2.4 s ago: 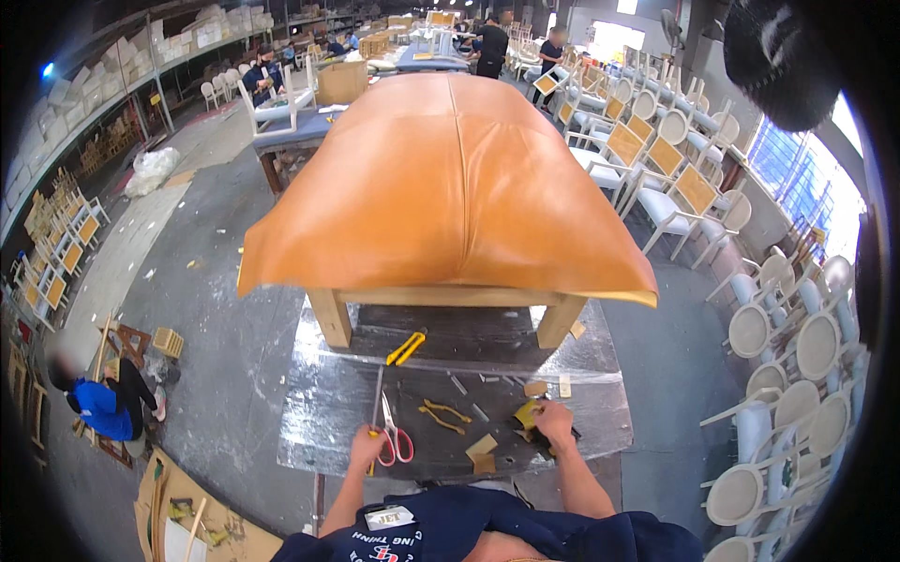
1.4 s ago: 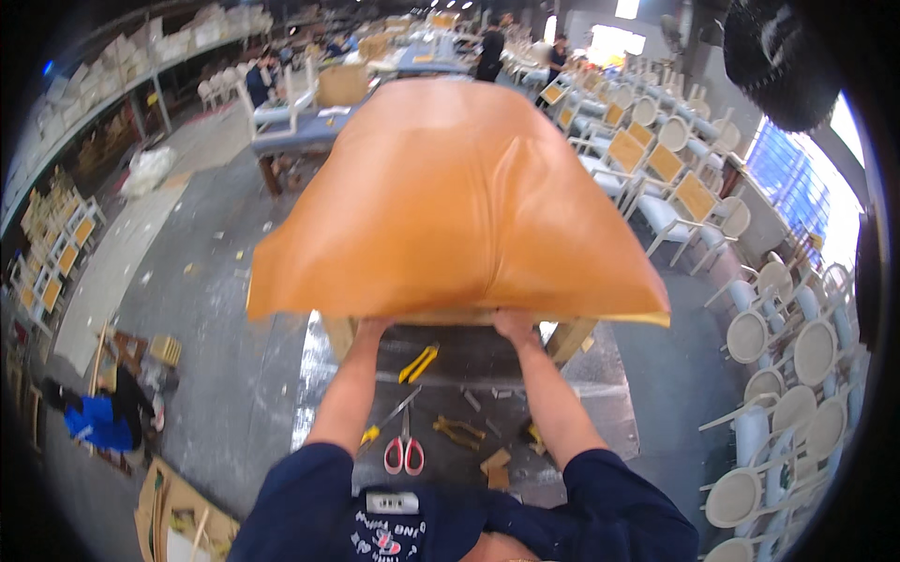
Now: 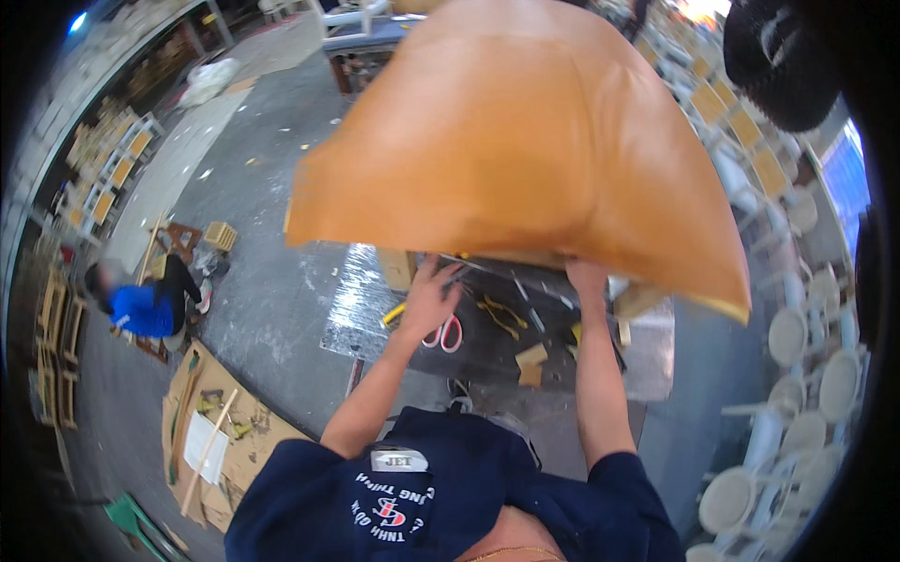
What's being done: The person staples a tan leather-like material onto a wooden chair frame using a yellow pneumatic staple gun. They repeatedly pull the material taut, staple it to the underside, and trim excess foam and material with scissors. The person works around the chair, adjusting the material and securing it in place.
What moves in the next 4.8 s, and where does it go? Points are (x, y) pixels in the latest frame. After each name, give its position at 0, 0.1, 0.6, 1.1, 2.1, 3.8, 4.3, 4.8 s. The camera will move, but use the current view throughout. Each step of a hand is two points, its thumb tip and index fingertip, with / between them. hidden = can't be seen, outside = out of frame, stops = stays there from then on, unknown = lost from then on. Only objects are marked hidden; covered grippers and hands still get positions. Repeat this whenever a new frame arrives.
tan leather cover: (520, 148) (540, 156) (540, 156) (553, 124) (457, 165) (537, 171) (509, 118) (433, 138)
left hand: (452, 288)/(451, 268) (432, 333)/(432, 318) (436, 333)/(448, 325) (616, 233)/(648, 207) (661, 264)/(700, 258) (691, 251)/(727, 226) (616, 247)/(688, 185) (625, 238)/(701, 191)
right hand: (562, 252)/(579, 233) (562, 268)/(572, 251) (604, 365)/(602, 355) (634, 267)/(634, 257) (633, 261)/(620, 265) (641, 262)/(614, 280) (621, 253)/(596, 266) (572, 347)/(590, 324)

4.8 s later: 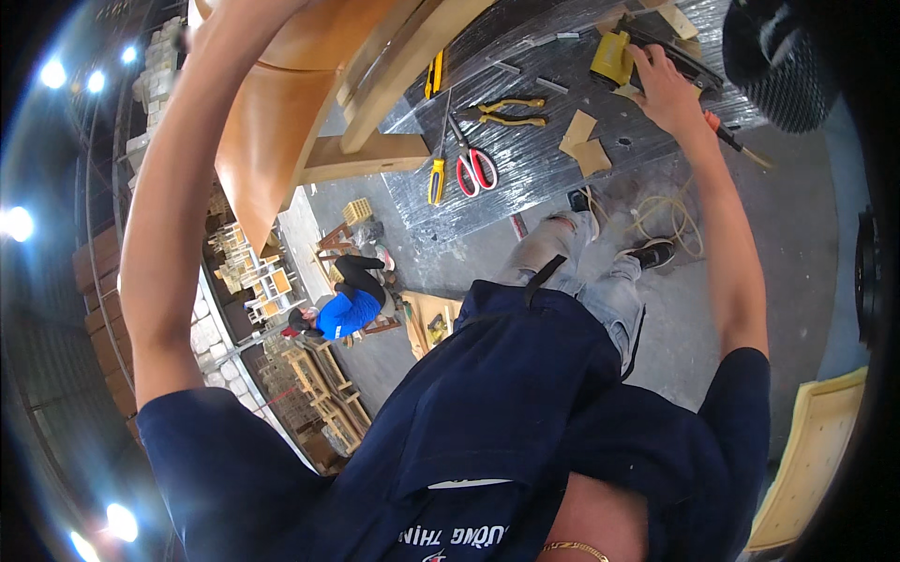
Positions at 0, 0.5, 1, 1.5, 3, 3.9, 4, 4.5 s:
yellow pneumatic staple gun: (630, 63) (534, 61) (431, 25) (445, 38) (647, 78) stops
tan leather cover: (281, 84) (274, 79) outside (259, 7) outside hidden hidden hidden
right hand: (633, 82)/(624, 40) (522, 99)/(526, 5) (447, 76)/outside (451, 70)/outside outside outside outside outside

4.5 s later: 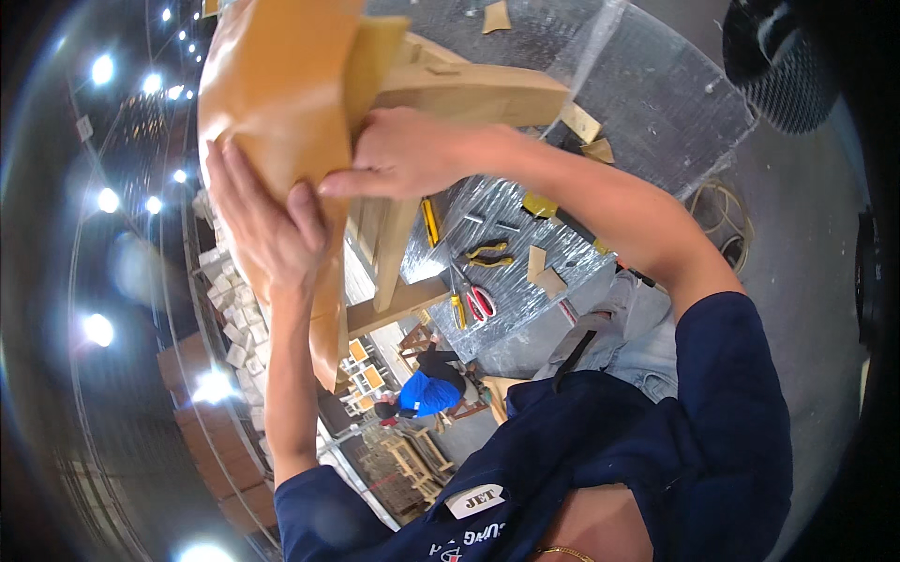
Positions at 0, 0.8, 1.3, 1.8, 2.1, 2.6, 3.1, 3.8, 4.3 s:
yellow pneumatic staple gun: (560, 208) (560, 208) (555, 191) (363, 280) (338, 273) (334, 279) (522, 268) (528, 335) (544, 184)
tan leather cover: (281, 126) (287, 172) (255, 244) (269, 256) (263, 251) (286, 249) (266, 244) (278, 273) (267, 278)
left hand: (302, 179)/(226, 141) (341, 170)/(218, 109) (346, 161)/(222, 102) (355, 162)/(254, 100) (346, 161)/(257, 98) (358, 159)/(268, 91) (377, 136)/(273, 97) (312, 303)/(285, 292) (333, 315)/(297, 301)
right hand: (333, 191)/(364, 180) (477, 179)/(483, 169) (579, 215)/(551, 188) (432, 259)/(370, 185) (413, 248)/(359, 178) (433, 241)/(364, 177) (569, 242)/(541, 188) (561, 327)/(553, 285) (582, 181)/(571, 135)

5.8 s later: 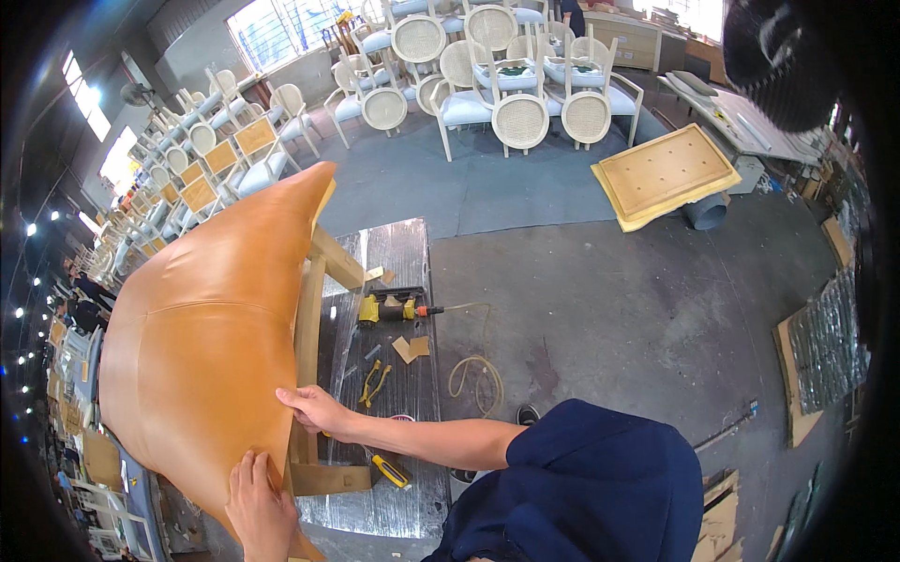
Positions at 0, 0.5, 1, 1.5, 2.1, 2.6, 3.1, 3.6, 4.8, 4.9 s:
yellow pneumatic staple gun: (390, 308) (390, 308) (390, 308) (390, 308) (390, 308) (390, 308) (390, 308) (381, 303) (380, 380) (382, 386)
tan leather cover: (211, 344) (213, 339) (205, 366) (206, 366) (224, 341) (233, 328) (250, 392) (254, 431) (237, 376) (234, 368)
left hand: (278, 495)/(263, 461) (282, 506)/(276, 512) (283, 504)/(284, 511) (281, 525)/(275, 532) (267, 335)/(255, 302) (293, 390)/(229, 330) (279, 389)/(242, 322) (275, 385)/(243, 317) (284, 384)/(245, 325) (286, 385)/(247, 326)
right hand: (279, 388)/(299, 411) (279, 391)/(288, 409) (288, 358)/(280, 370) (279, 367)/(283, 393) (287, 399)/(290, 423) (284, 412)/(304, 439) (370, 335)/(364, 328) (381, 333)/(378, 321) (397, 403)/(377, 383) (406, 405)/(382, 383)

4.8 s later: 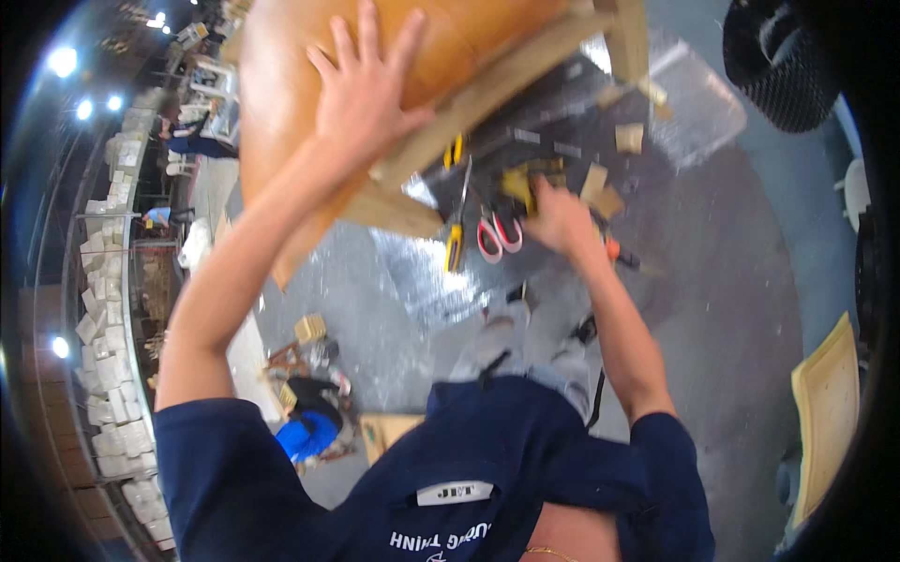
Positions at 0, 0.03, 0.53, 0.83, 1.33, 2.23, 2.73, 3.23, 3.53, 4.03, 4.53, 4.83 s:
yellow pneumatic staple gun: (532, 190) (528, 192) (551, 215) (551, 215) (551, 215) (551, 215) (551, 215) (551, 215) (541, 201) (447, 218) (369, 235) (361, 232)
tan leather cover: (359, 70) (369, 60) (397, 15) (380, 40) (373, 63) (341, 66) (340, 44) (317, 109) (321, 155) (307, 167) (305, 165) (317, 140)
left hand: (420, 109)/(415, 18) (421, 111)/(418, 20) (443, 119)/(438, 38) (370, 229)/(374, 170) (296, 260)/(292, 244) (269, 267)/(269, 228) (351, 177)/(329, 79) (358, 173)/(336, 87) (358, 172)/(340, 92) (360, 173)/(346, 100) (343, 172)/(336, 93) (349, 166)/(341, 99)
right hand: (520, 222)/(529, 183) (526, 229)/(534, 186) (501, 180)/(507, 170) (412, 150)/(413, 160) (350, 180)/(343, 193) (340, 186)/(332, 210) (328, 191)/(334, 212) (355, 202)/(352, 215) (544, 212)/(544, 178) (444, 242)/(453, 179) (379, 262)/(377, 180) (378, 255)/(380, 182)

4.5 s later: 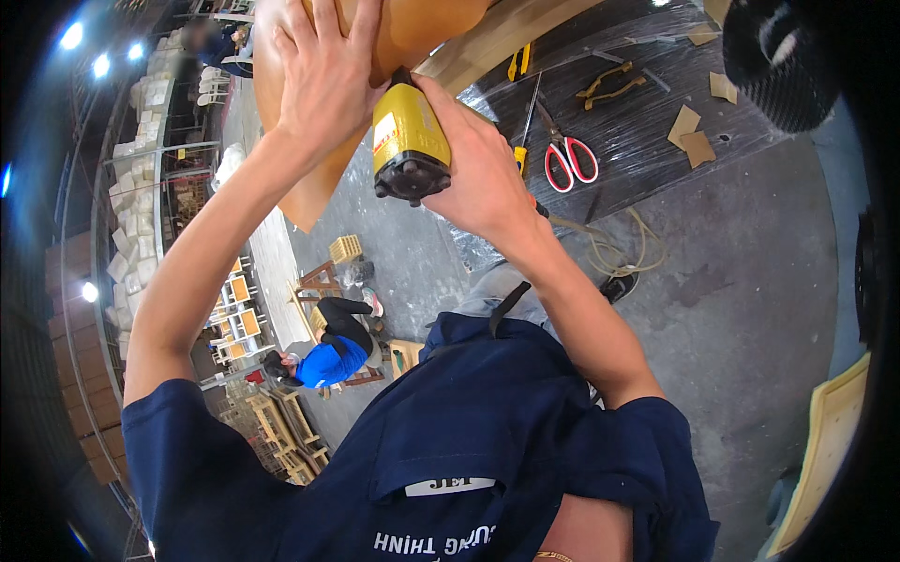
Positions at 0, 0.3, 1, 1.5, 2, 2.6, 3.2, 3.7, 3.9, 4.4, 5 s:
yellow pneumatic staple gun: (409, 143) (398, 141) (685, 371) (725, 173) (706, 101) (725, 100) stops
red-handled scissors: (567, 156) (567, 156) (567, 156) (567, 156) (567, 156) (576, 161) (848, 183) hidden hidden hidden hidden
tan leather cover: (337, 70) (353, 43) outside outside outside outside outside outside outside hidden hidden
left hand: (379, 68)/outside (388, 62)/outside (577, 278)/(585, 255) (554, 145)/(562, 134) (578, 304)/(581, 310) (763, 350)/(753, 351) (787, 368)/(780, 369) unknown
right hand: (424, 181)/(424, 76) (422, 172)/(429, 79) (676, 359)/(700, 349) (715, 179)/(722, 140) (712, 114)/(691, 75) (582, 184)/(572, 174) (843, 203)/(818, 179) unknown

